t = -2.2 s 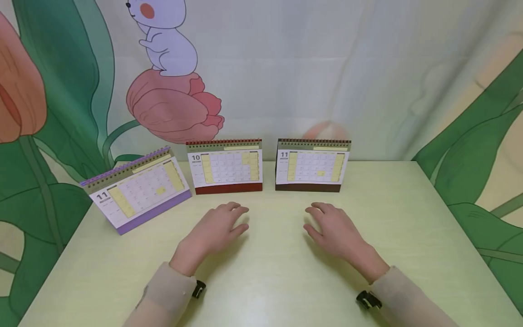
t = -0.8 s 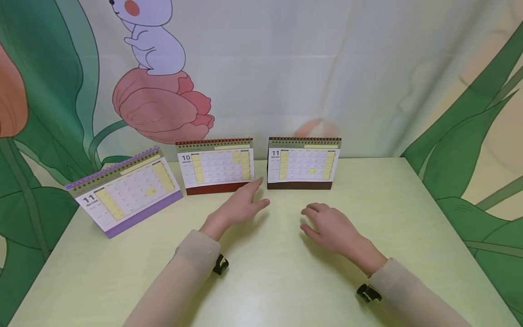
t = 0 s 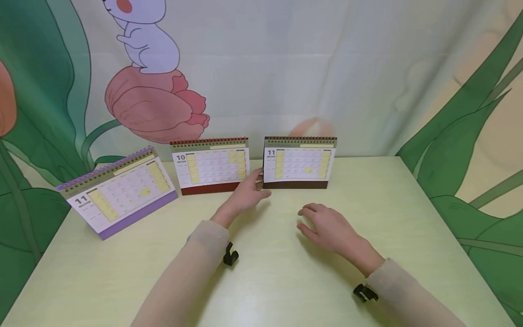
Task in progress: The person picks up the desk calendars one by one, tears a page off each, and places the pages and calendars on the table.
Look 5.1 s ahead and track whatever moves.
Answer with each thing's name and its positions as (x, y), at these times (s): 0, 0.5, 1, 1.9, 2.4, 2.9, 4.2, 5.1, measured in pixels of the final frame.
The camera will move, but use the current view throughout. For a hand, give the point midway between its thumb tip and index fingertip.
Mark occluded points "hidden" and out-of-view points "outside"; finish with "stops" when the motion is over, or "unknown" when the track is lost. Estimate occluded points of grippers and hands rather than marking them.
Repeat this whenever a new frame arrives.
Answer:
desk calendar with brown base: (299, 163) (300, 165) (300, 165) (300, 166) (298, 160) (299, 160) (303, 172) (311, 179)
left hand: (261, 178) (264, 184) (265, 183) (268, 181) (271, 181) (270, 178) (265, 188) (271, 195)

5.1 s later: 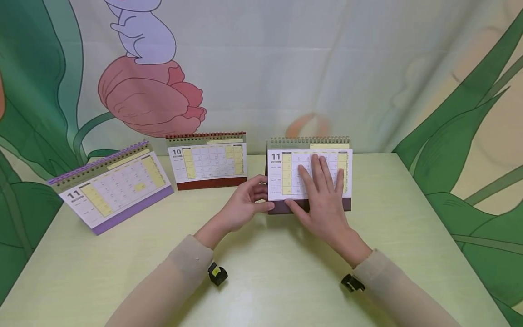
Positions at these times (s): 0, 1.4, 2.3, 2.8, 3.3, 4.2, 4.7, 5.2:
desk calendar with brown base: (309, 176) (310, 176) (307, 175) (304, 176) (302, 179) (294, 178) (289, 179) (289, 180)
white and yellow November calendar page: hidden (309, 169) (307, 168) (308, 167) (311, 163) (313, 159) (319, 160) (324, 156)
left hand: (268, 191) (268, 191) (266, 191) (265, 191) (262, 191) (259, 191) (254, 193) (252, 194)
right hand: (285, 182) (282, 186) (285, 185) (290, 183) (302, 183) (310, 170) (320, 166) (328, 154)

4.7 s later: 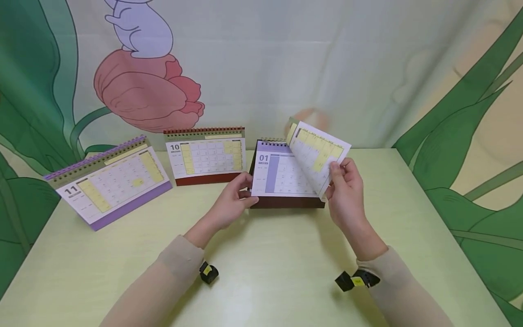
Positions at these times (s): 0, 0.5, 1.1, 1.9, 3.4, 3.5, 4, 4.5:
desk calendar with brown base: (288, 175) (288, 176) (283, 178) (277, 181) (260, 184) (261, 184) (264, 181) (271, 177)
white and yellow November calendar page: (318, 156) (323, 152) (342, 150) (337, 155) hidden (390, 147) (384, 150) (377, 155)
left hand: (253, 189) (251, 190) (246, 193) (238, 192) (221, 196) (222, 196) (227, 196) (235, 193)
right hand: (319, 162) (327, 150) (344, 145) (340, 148) unknown

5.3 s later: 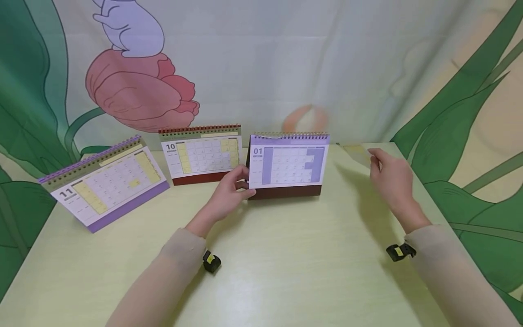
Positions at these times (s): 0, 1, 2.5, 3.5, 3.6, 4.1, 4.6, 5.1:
white and yellow November calendar page: (361, 156) (363, 188) (368, 191) stops
left hand: (250, 183) (254, 175) (254, 172) (219, 175) (211, 174) (184, 164) (175, 159) (178, 162)
right hand: (353, 155) (330, 193) (323, 193) (309, 193) (309, 193) (305, 196) stops

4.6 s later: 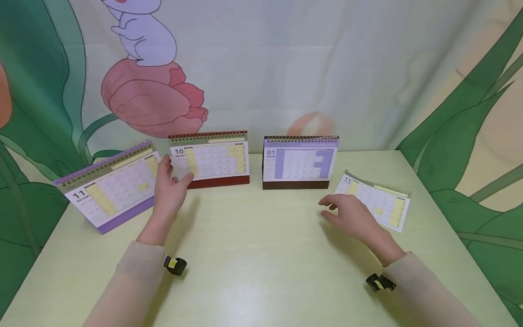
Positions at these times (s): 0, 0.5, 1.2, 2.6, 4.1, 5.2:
desk calendar with red base: (210, 160) (212, 160) (213, 161) (214, 160) (214, 158) (231, 183)
left hand: (182, 164) (185, 166) (192, 180) (195, 182) (194, 179) (201, 201)
right hand: (309, 203) (309, 204) (310, 203) (308, 204) (304, 204) (281, 200)

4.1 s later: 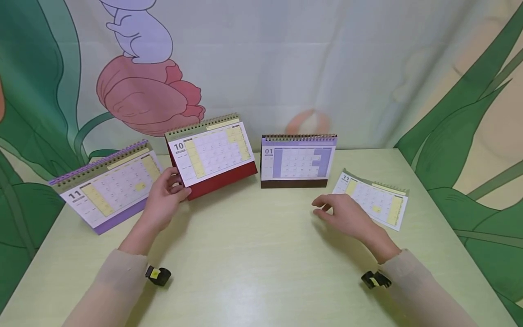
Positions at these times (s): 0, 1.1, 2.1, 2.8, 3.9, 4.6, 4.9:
desk calendar with red base: (212, 157) (229, 182) (242, 203) (247, 209) (271, 213) (279, 200) (279, 201)
left hand: (192, 178) (198, 201) (209, 219) (208, 227) (231, 227) (239, 217) (240, 216)
right hand: (302, 203) (279, 200) (254, 207) (248, 216) (255, 221) (258, 211) (260, 211)

